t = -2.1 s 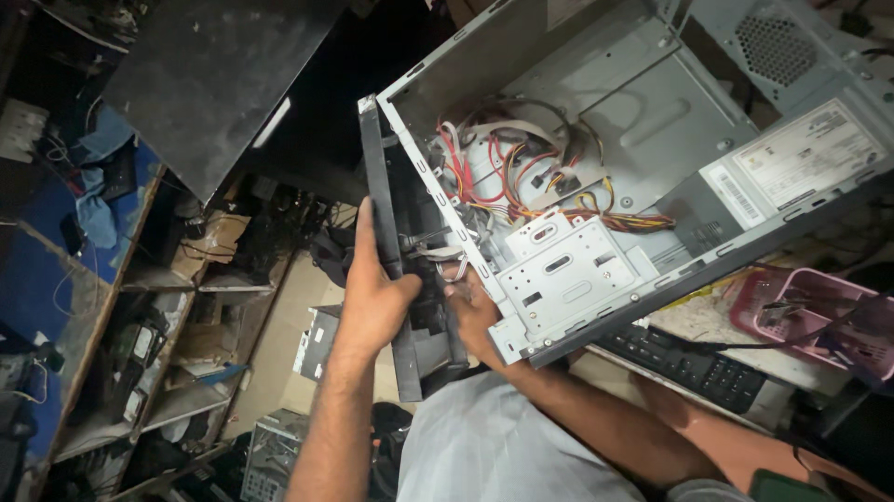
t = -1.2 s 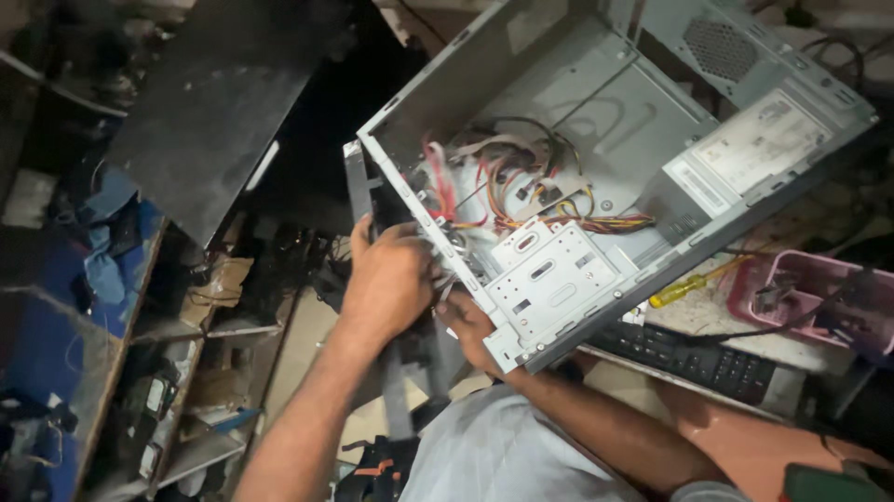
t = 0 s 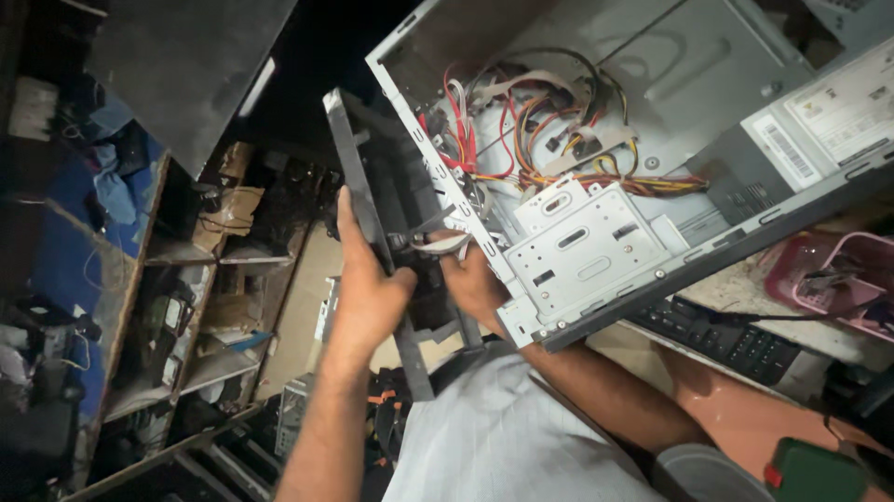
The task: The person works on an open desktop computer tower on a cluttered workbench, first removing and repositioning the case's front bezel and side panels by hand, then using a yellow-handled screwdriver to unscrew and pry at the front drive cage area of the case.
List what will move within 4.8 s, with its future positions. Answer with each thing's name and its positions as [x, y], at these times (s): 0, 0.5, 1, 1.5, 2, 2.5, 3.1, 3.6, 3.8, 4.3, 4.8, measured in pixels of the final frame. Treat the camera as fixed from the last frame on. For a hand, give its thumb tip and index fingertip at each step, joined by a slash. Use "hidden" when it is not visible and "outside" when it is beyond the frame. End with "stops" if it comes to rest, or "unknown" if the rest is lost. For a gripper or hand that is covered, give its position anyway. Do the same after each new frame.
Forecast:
black Acer front bezel: [395, 244] [388, 247] [382, 257] [363, 261] [362, 258] [396, 265] [510, 252] [504, 242] [498, 235] [499, 240] [481, 247]
left hand: [405, 275]/[341, 187] [381, 274]/[341, 181] [372, 279]/[339, 177] [359, 288]/[328, 184] [366, 283]/[338, 176] [367, 267]/[350, 212] [419, 295]/[426, 244] [409, 292]/[427, 254] [410, 289]/[426, 256] [419, 280]/[433, 248] [425, 330]/[403, 260]
right hand: [441, 251]/[434, 236] [445, 250]/[437, 236] [443, 258]/[442, 250] [438, 271]/[450, 264] [428, 279]/[439, 261] [442, 265]/[442, 253] [497, 289]/[504, 274] [503, 304]/[510, 287] [501, 306]/[508, 286] [494, 293]/[498, 273] [492, 277]/[494, 254]

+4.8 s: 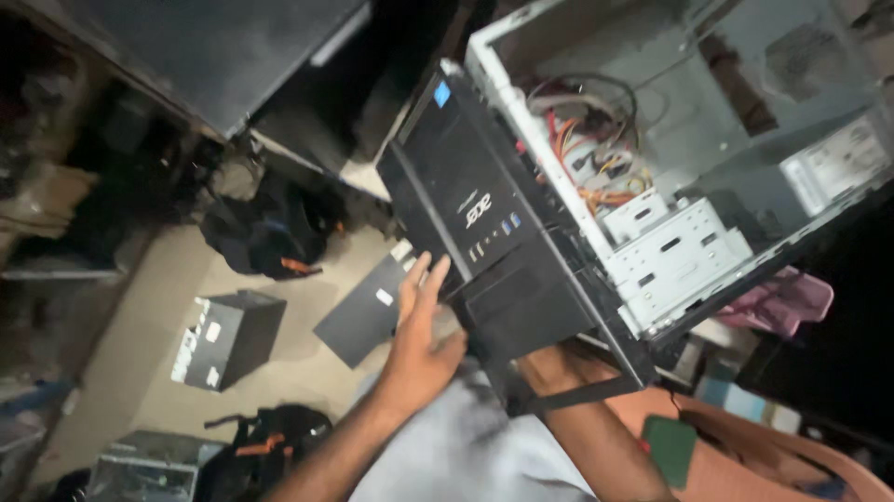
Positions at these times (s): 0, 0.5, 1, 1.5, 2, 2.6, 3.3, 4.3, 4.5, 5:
black Acer front bezel: [503, 251] [510, 273] [544, 231] [545, 243] [448, 215] [451, 240] [431, 229] [425, 227] [427, 228] [436, 227]
left hand: [455, 337]/[437, 261] [460, 304]/[467, 267] [495, 326]/[495, 281] [518, 337]/[525, 292] [513, 308]/[453, 266] [462, 307]/[418, 240] [440, 316]/[410, 250] [434, 311]/[409, 274] [436, 311]/[411, 273] [443, 309]/[414, 273]
right hand: [497, 282]/[493, 260] [496, 309]/[485, 284] [524, 332]/[512, 312] [554, 339]/[527, 309] [571, 404]/[561, 297] [622, 414]/[578, 378] [477, 307]/[471, 291] [463, 299]/[455, 268] stops

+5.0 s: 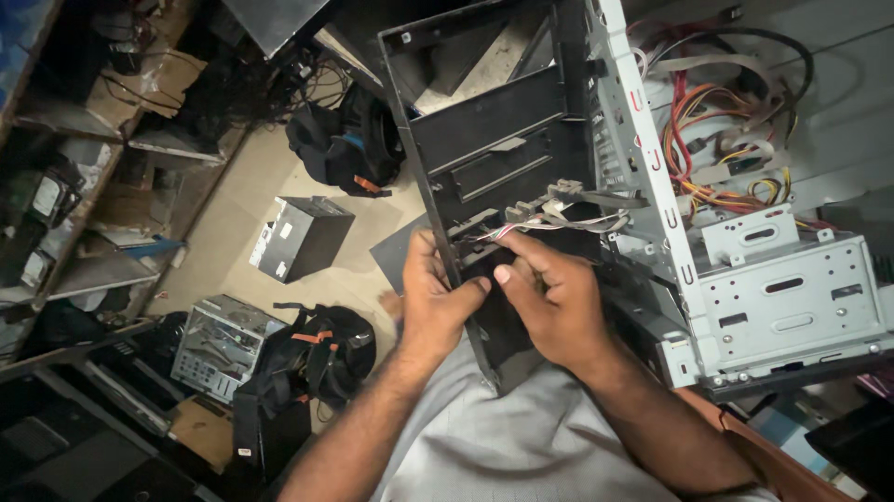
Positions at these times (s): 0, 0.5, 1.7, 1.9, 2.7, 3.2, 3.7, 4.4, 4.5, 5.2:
left hand: [483, 279]/[462, 234] [479, 281]/[461, 237] [475, 275]/[454, 241] [473, 274]/[453, 243] [471, 279]/[456, 239] stops
right hand: [503, 271]/[499, 236] [499, 284]/[480, 247] [490, 323]/[479, 241] [484, 322]/[479, 239] [508, 330]/[474, 247] [486, 319]/[478, 242] [512, 291]/[475, 246] [501, 305]/[472, 250] [500, 305]/[471, 248] [492, 309]/[466, 255]

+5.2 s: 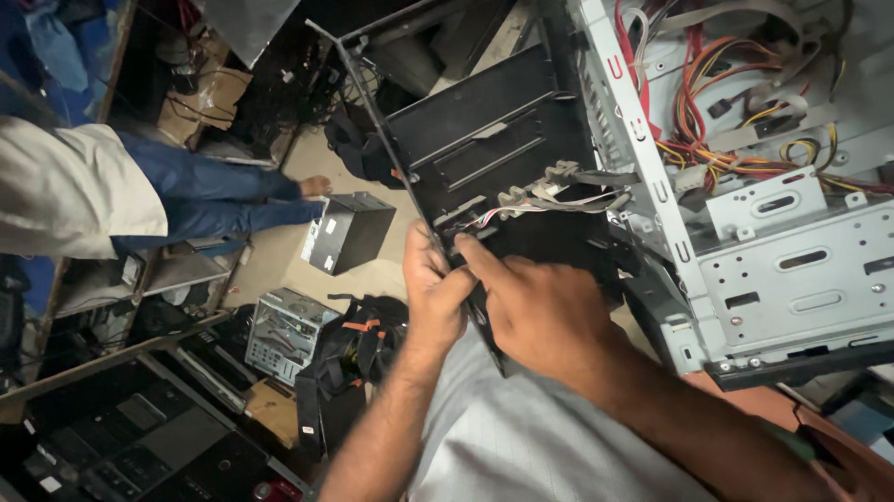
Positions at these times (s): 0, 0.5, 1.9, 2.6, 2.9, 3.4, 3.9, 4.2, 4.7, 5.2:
long yellow-handled screwdriver: hidden hidden hidden hidden hidden hidden hidden hidden [888, 308] outside
left hand: [470, 265]/[455, 226] [470, 263]/[454, 226] [478, 264]/[460, 227] [477, 250]/[462, 229] [477, 259]/[463, 229] [473, 266]/[454, 218] [462, 261]/[442, 208] [457, 257]/[441, 204] [463, 256]/[445, 205] [491, 297]/[427, 231]
right hand: [494, 292]/[464, 239] [491, 285]/[467, 234] [474, 236]/[473, 223] [477, 234]/[473, 226] [475, 227]/[477, 221] [509, 306]/[502, 288] outside [770, 264]/[785, 249] [815, 327]/[820, 333] outside

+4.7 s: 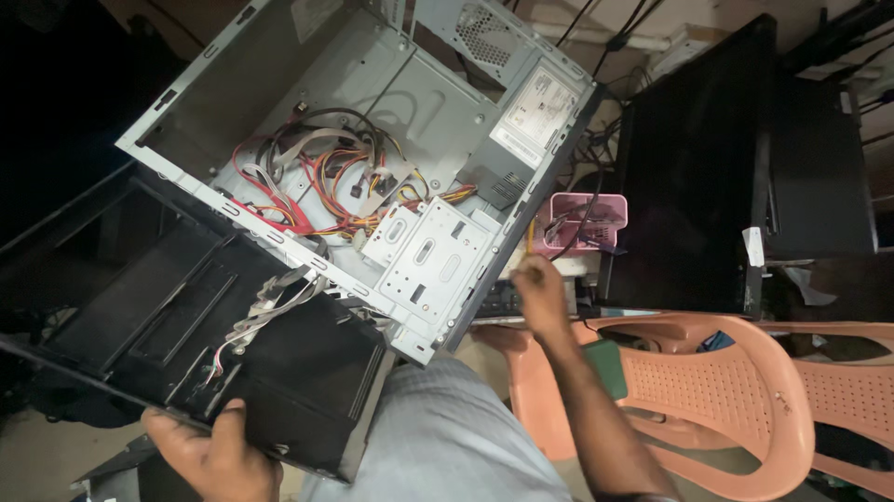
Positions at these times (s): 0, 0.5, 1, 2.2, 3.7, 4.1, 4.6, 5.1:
black Acer front bezel: [203, 323] outside stops
long yellow-handled screwdriver: [531, 240] [755, 361] [427, 370] outside [106, 461] [107, 498] [158, 484] [406, 403]
left hand: [236, 409]/[188, 379] [250, 419]/[132, 410] [413, 395]/[437, 320] unknown
right hand: [515, 273]/[520, 275] [795, 362]/[805, 352] [673, 470]/[752, 394] [479, 332]/[458, 284] [398, 419]/[356, 448] [389, 412]/[373, 419] [435, 401]/[373, 421] [443, 411]/[410, 384]

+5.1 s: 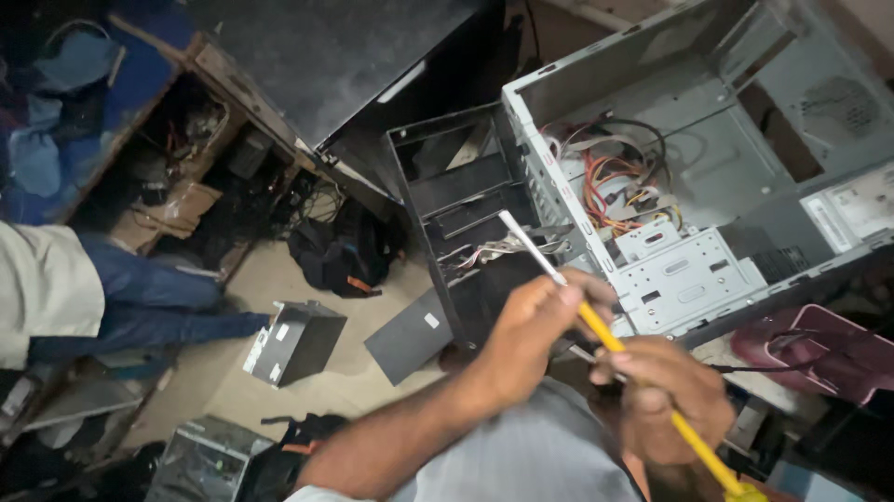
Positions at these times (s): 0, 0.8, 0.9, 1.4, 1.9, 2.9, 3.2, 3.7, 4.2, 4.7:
long yellow-handled screwdriver: [629, 365] [570, 367] [565, 366] [592, 340] [600, 212] [622, 366] [618, 380] [627, 346] [633, 239] [603, 209]
left hand: [581, 289]/[614, 305] [460, 310]/[448, 261] [459, 312]/[447, 260] [463, 316]/[444, 262] [458, 313]/[445, 260] [465, 310]/[448, 264] [461, 311]/[443, 265] [459, 316]/[436, 266] [450, 318]/[428, 254] [447, 317]/[416, 251]
right hand: [649, 396]/[623, 360] [552, 370]/[569, 362] [555, 369]/[562, 358] [552, 339]/[556, 326] [532, 240]/[548, 243] [579, 346]/[591, 350] [569, 351]/[581, 358] [578, 331]/[594, 335] [568, 246]/[583, 244] [548, 219]/[568, 224]

